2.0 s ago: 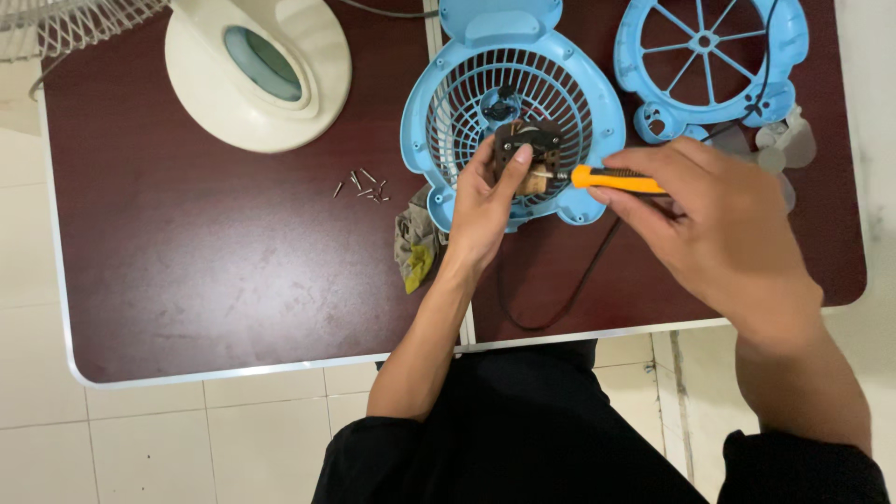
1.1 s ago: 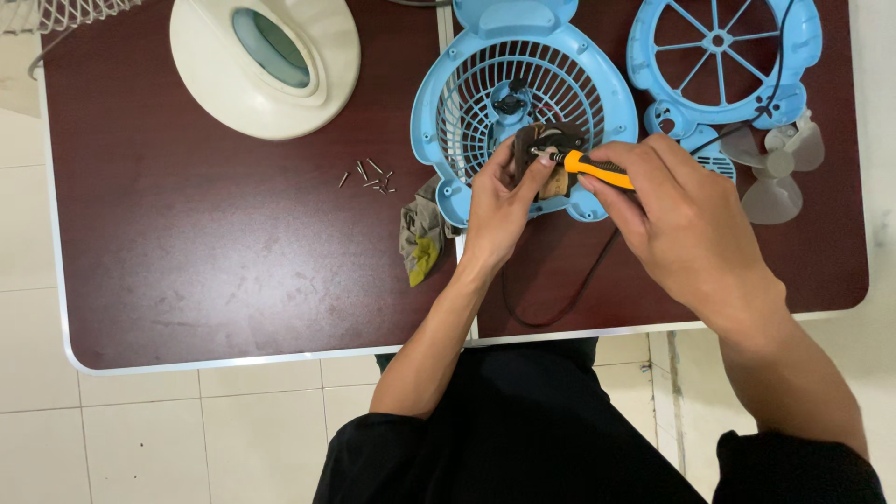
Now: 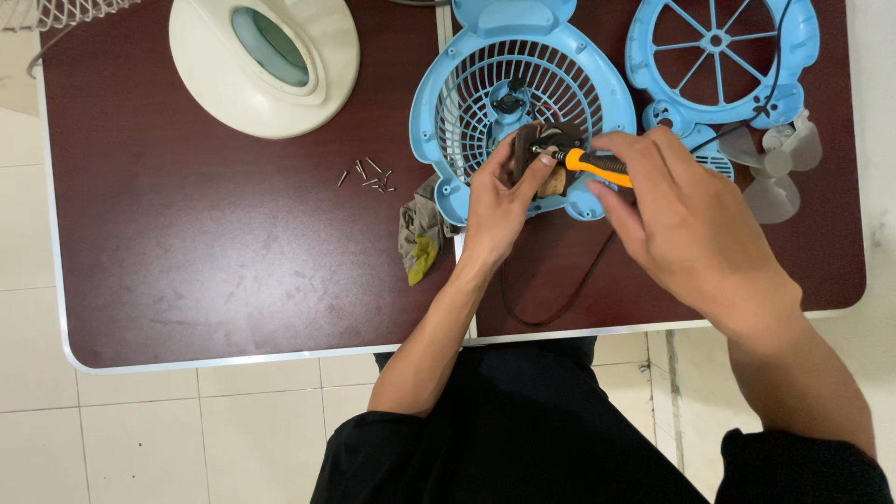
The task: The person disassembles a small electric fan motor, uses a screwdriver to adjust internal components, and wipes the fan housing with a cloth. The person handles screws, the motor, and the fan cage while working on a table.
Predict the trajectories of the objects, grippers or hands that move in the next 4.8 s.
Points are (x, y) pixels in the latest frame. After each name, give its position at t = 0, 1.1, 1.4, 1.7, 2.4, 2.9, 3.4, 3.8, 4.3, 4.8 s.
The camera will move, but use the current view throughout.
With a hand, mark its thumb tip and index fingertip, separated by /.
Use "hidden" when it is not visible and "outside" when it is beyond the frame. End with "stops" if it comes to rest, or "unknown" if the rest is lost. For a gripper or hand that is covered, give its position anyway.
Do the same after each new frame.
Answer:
orange and black screwdriver: (599, 167) (594, 170) (591, 171) (587, 168) (585, 165) (580, 162) (574, 166) stops
left hand: (548, 159)/(543, 126) (548, 164)/(527, 137) (545, 162)/(525, 140) (541, 159)/(521, 139) (541, 159)/(521, 144) (538, 158)/(516, 143) (535, 157)/(518, 136) (532, 155)/(518, 133) (532, 157)/(517, 140) (531, 155)/(512, 134)
right hand: (601, 198)/(610, 152) (585, 204)/(600, 142) (583, 200)/(626, 161) (577, 193)/(612, 148) (578, 187)/(613, 159) (570, 186)/(591, 146) (573, 199)/(594, 156) (574, 202)/(596, 163) (563, 189)/(591, 160) (563, 195)/(607, 166)

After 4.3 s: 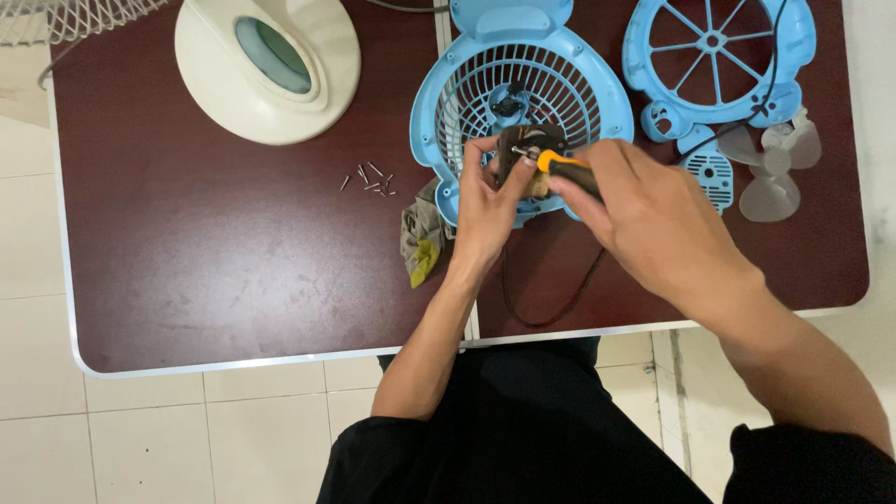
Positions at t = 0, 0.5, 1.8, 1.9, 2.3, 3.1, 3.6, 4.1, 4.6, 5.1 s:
orange and black screwdriver: (566, 169) (565, 172) (561, 175) (561, 174) (560, 175) (566, 174) (566, 176) (561, 178) (539, 169) (536, 172)
left hand: (529, 161)/(514, 144) (528, 159)/(508, 139) (528, 161)/(511, 137) (529, 162)/(513, 138) (529, 162)/(519, 130) (532, 161)/(525, 127) (531, 160)/(523, 127) (529, 160)/(521, 124) (520, 155)/(516, 121) (519, 154)/(512, 121)
right hand: (559, 192)/(586, 162) (559, 197)/(601, 168) (563, 206)/(574, 168) (563, 200)/(579, 167) (556, 197)/(584, 175) (561, 195)/(585, 168) (561, 201)/(587, 170) (561, 209)/(569, 164) (551, 198)/(548, 162) (543, 199)/(543, 157)

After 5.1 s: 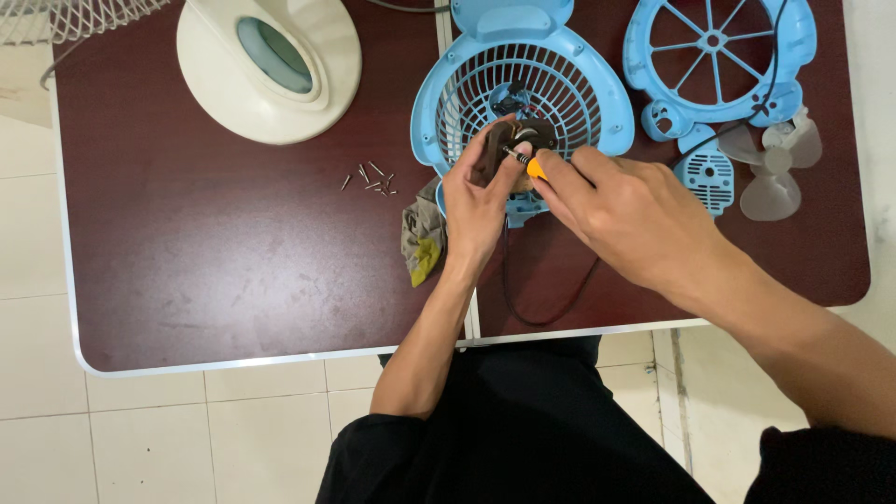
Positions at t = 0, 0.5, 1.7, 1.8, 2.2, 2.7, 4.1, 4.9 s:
orange and black screwdriver: (538, 169) (561, 170) (541, 175) (541, 175) (550, 179) (554, 179) (643, 151) (588, 125)
small electric fan motor: (518, 151) (521, 152) (523, 153) (523, 153) (521, 155) (519, 154) (524, 154) (537, 157)
left hand: (520, 152)/(513, 119) (530, 154)/(522, 116) (532, 156)/(525, 123) (530, 155)/(523, 123) (530, 156)/(523, 123) (528, 156)/(520, 123) (515, 142)/(524, 119) (530, 148)/(533, 117)
right hand: (544, 197)/(544, 155) (551, 192)/(562, 149) (552, 197)/(546, 157) (551, 200)/(545, 157) (546, 196)/(545, 154) (548, 193)/(548, 157) (616, 170)/(635, 112) (566, 139)/(563, 125)

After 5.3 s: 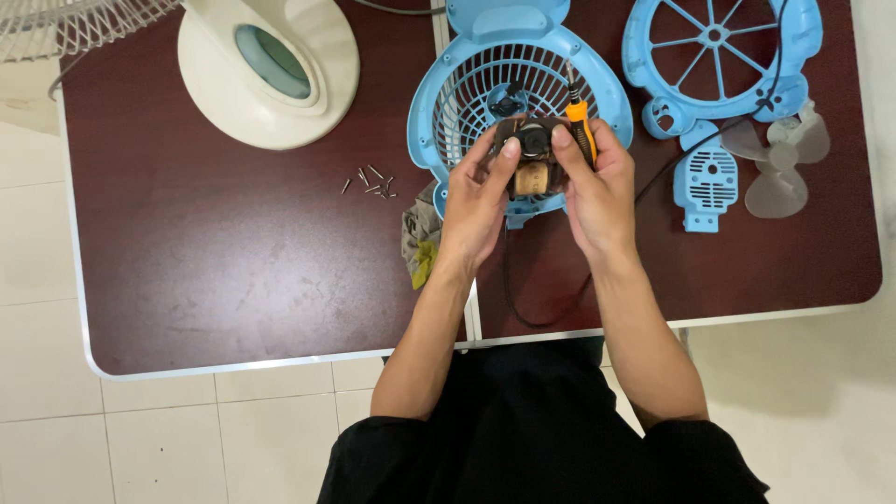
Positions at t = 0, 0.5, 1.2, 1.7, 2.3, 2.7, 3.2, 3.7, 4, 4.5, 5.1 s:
orange and black screwdriver: (581, 129) (686, 107) (621, 173) (626, 176) (633, 180) stops
small electric fan motor: (531, 155) (504, 140) (498, 136) (495, 132) (498, 136) (496, 136) (503, 143) (516, 146) (519, 154) (523, 156) (527, 147)
left hand: (515, 144)/(526, 120) (481, 130)/(485, 103) (480, 121)/(481, 96) (475, 120)/(478, 96) (475, 128)/(478, 106) (471, 125)/(475, 105) (486, 130)/(488, 112) (501, 133)/(503, 115) (505, 141)/(506, 126) (507, 141)/(509, 127) (481, 187)/(488, 179)
right hand: (564, 131)/(558, 125) (693, 106)/(698, 95) (610, 170)/(629, 157) (603, 115)/(608, 100) (531, 131)/(526, 104) (536, 146)/(525, 128) (531, 139)/(523, 125) (541, 150)/(532, 136) (549, 167)/(542, 109) (525, 192)/(522, 120) (532, 180)/(535, 116)

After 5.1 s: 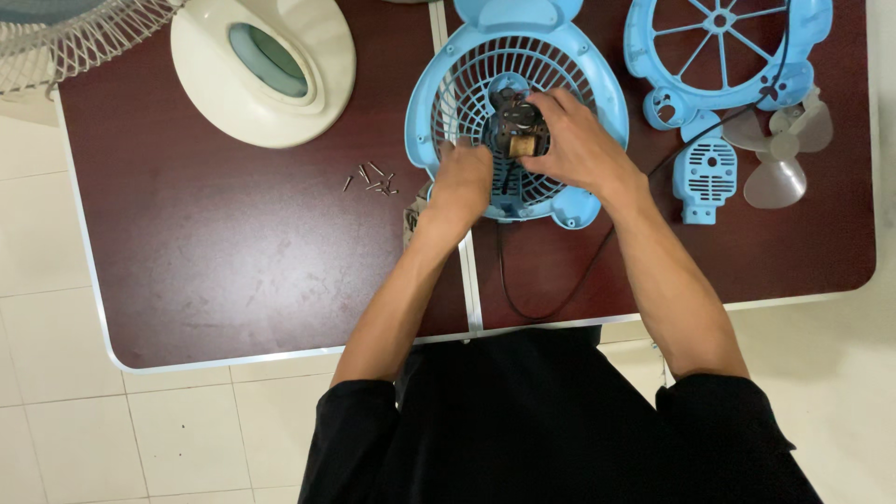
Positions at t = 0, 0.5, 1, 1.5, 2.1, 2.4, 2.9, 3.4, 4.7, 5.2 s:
small electric fan motor: (521, 129) (504, 134) (502, 137) (505, 147) (506, 146) (507, 146) (512, 145) (514, 148) (508, 145) (506, 146)
left hand: (477, 170)/(484, 161) (471, 184)/(476, 151) (475, 174)/(474, 133) (496, 182)/(493, 120) (492, 183)/(494, 119) (499, 185)/(493, 114) (498, 185)/(496, 114) (498, 198)/(490, 102) (496, 183)/(492, 118) (495, 184)/(493, 115)
right hand: (527, 164)/(530, 96) (510, 168)/(507, 106) (516, 167)/(506, 109) (514, 179)/(504, 115) (529, 159)/(511, 114) (533, 171)/(515, 115) (538, 130)/(509, 106) (540, 133)/(511, 122) (550, 141)/(520, 118) (550, 140)/(530, 132)

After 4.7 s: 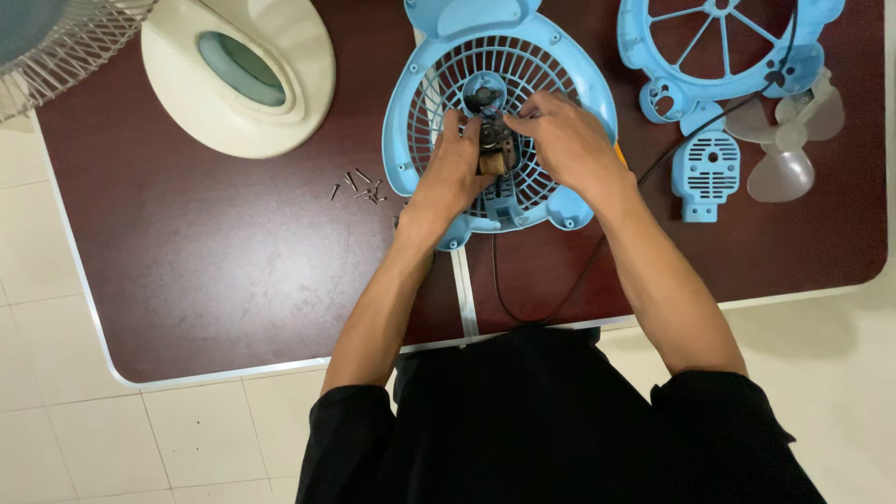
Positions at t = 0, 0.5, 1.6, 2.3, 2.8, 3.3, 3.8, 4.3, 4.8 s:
small electric fan motor: (496, 147) (495, 147) (476, 109) (454, 119) (458, 118) (457, 120) (457, 124) (454, 122) (455, 112)
left hand: (485, 186)/(478, 117) (485, 187)/(480, 114) (487, 147)/(455, 81) (460, 156)/(427, 89) (463, 154)/(427, 89) (466, 155)/(428, 86) (465, 159)/(432, 92) (466, 156)/(427, 94) (469, 146)/(421, 89)
right hand: (541, 142)/(508, 118) (541, 140)/(520, 131) (513, 141)/(527, 117) (505, 140)/(509, 109) (502, 142)/(515, 125) (502, 139)/(501, 129) (521, 161)/(489, 152) (503, 157)/(489, 155) (503, 138)/(485, 98)

